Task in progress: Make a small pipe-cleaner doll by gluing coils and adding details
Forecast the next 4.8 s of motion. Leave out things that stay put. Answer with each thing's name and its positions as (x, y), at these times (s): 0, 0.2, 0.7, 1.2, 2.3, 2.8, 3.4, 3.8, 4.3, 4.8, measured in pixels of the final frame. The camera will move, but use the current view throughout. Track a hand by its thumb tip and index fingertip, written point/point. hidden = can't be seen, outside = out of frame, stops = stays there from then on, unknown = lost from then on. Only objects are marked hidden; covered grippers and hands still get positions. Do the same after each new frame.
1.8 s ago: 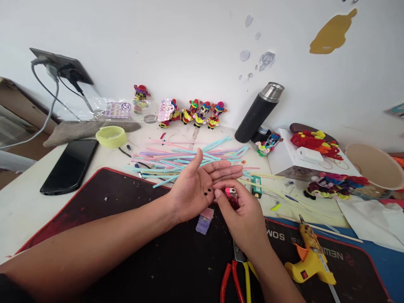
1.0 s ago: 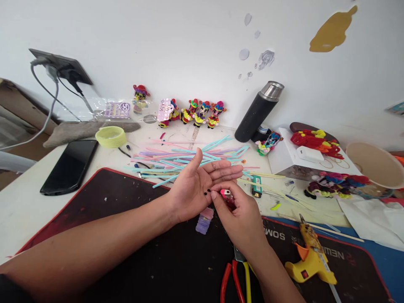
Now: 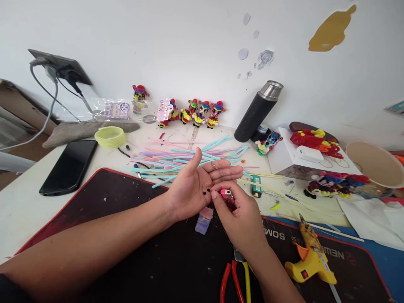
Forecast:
pink lighter: (228, 197) (228, 197) (229, 196) (229, 196) (216, 203) (218, 201) (257, 189) (255, 189) stops
small black bead: (208, 190) (208, 190) (208, 190) (208, 189) hidden hidden hidden hidden hidden (232, 180)
left hand: (202, 146)/(228, 164) (203, 146)/(228, 165) (203, 146)/(229, 164) (203, 146)/(229, 164) (204, 149)/(231, 170) (209, 152)/(231, 173) (233, 175)/(227, 188) (238, 181)/(237, 186) (239, 178)/(228, 186) (240, 177)/(226, 183)
right hand: (214, 191)/(211, 193) (214, 192)/(212, 193) (215, 190)/(212, 193) (215, 191)/(212, 192) (209, 200)/(203, 196) (209, 200)/(204, 197) (236, 180)/(233, 183) stops

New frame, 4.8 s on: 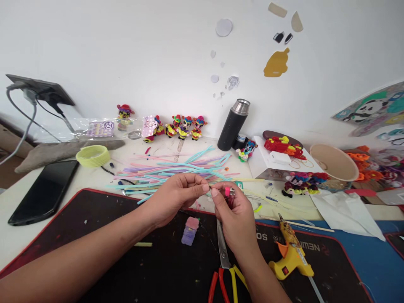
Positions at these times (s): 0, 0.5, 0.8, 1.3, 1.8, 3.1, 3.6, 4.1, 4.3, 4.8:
pink lighter: (229, 194) (228, 195) (227, 195) (226, 196) (226, 195) (223, 194) (219, 194) (215, 196) (213, 196) (208, 198)
left hand: (215, 184)/(206, 191) (213, 187)/(206, 194) (214, 190)/(206, 194) (212, 190)/(204, 195) (213, 193)/(205, 195) (214, 189)/(205, 193) (211, 186)/(202, 189) (210, 181)/(200, 187) stops

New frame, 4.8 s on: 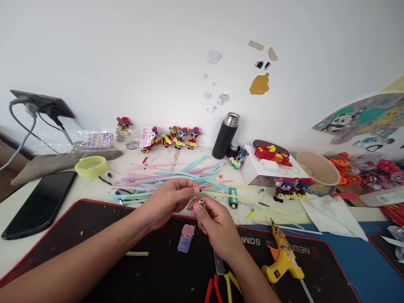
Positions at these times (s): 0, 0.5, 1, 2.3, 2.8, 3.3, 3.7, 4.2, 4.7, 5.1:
pink lighter: (202, 204) (207, 206) (207, 209) (207, 208) (208, 208) (209, 205) (218, 197) (216, 197) stops
left hand: (204, 188)/(195, 194) (205, 189)/(194, 195) (207, 195)/(197, 198) (209, 198)/(201, 203) (209, 198)/(202, 203) (207, 195)/(198, 200) stops
right hand: (195, 201)/(191, 213) (198, 201)/(206, 220) (196, 204)/(204, 222) (197, 205)/(201, 219) (197, 204)/(201, 218) (197, 201)/(202, 215) (208, 193)/(212, 206) (206, 194)/(207, 206) stops

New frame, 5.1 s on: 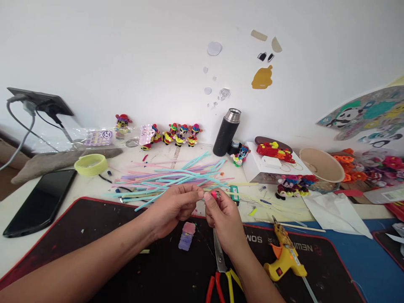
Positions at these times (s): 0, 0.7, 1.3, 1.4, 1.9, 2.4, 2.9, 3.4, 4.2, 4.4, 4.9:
pink lighter: (216, 196) (217, 196) (221, 195) (221, 196) (223, 195) (223, 195) (221, 195) (209, 206) (200, 214) (204, 211) (207, 208)
left hand: (210, 191)/(197, 199) (210, 191)/(201, 199) (211, 190)/(200, 198) (211, 191)/(201, 198) (211, 192)/(202, 198) (209, 192)/(199, 199) (203, 183)/(198, 197) (179, 170)/(197, 174) (183, 173)/(202, 182) stops
right hand: (206, 192)/(206, 203) (206, 191)/(208, 203) (207, 190)/(205, 194) (206, 190)/(206, 195) (209, 190)/(209, 195) (209, 190)/(207, 195) (208, 191)/(207, 195) (194, 204)/(194, 209) (189, 213)/(187, 213) (192, 208)/(190, 209) (194, 205)/(191, 207)

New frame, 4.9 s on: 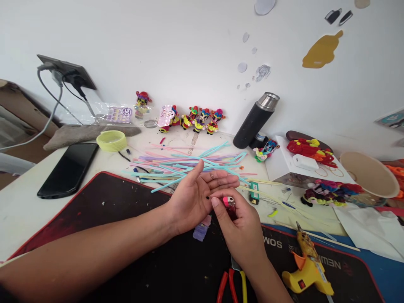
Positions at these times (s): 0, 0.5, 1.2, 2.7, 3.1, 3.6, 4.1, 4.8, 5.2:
pink lighter: (229, 204) (234, 199) (224, 203) (224, 204) (218, 206) (219, 207) (218, 207) (227, 204) (222, 204)
left hand: (204, 160)/(226, 174) (199, 156)/(224, 169) (210, 159)/(234, 178) (200, 157)/(222, 170) (201, 159)/(223, 173) (202, 159)/(223, 174) (203, 160)/(224, 174) (203, 159)/(223, 173) (205, 160)/(226, 176)
right hand: (214, 198)/(210, 199) (221, 193)/(219, 194) (218, 201)/(214, 199) (211, 200)/(209, 201) (206, 203)/(207, 202) (208, 204)/(205, 204) (206, 205)/(204, 205) (214, 199)/(210, 196) (211, 202)/(207, 198)

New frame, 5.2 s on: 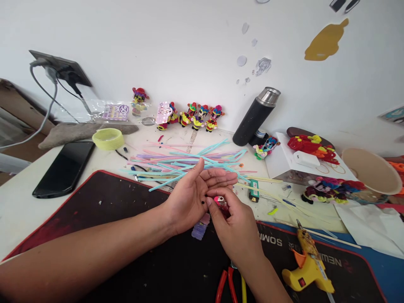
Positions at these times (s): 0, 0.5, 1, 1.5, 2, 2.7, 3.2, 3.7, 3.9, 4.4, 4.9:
pink lighter: (221, 202) (221, 201) (220, 203) (223, 201) (226, 200) (237, 199) (185, 249) (141, 257) (135, 235) hidden hidden
small black bead: (206, 194) (206, 195) (205, 196) (205, 197) (205, 196) hidden hidden hidden hidden hidden (138, 222)
small black bead: (203, 202) (203, 202) (203, 203) (202, 201) (202, 200) hidden hidden hidden hidden hidden (144, 224)
pale yellow glue stick: hidden hidden hidden hidden hidden (149, 230) (149, 230) (149, 230) (147, 222) (141, 198) (53, 245)
left hand: (204, 158)/(224, 174) (206, 157)/(226, 175) (205, 159)/(225, 175) (201, 158)/(224, 173) (201, 157)/(224, 171) (182, 146)/(189, 156) (167, 162)/(164, 179) (162, 169)/(156, 181) (157, 168)/(150, 179) (118, 157)/(110, 164) (150, 171)/(158, 186)
right hand: (210, 200)/(206, 196) (209, 199)/(206, 199) (209, 201)/(205, 199) (211, 198)/(206, 198) (213, 196)/(208, 197) (222, 191)/(217, 194) (176, 253)/(175, 248) (133, 266)/(143, 255) (129, 241)/(140, 232) (129, 222)/(134, 218) (155, 224)/(152, 220)

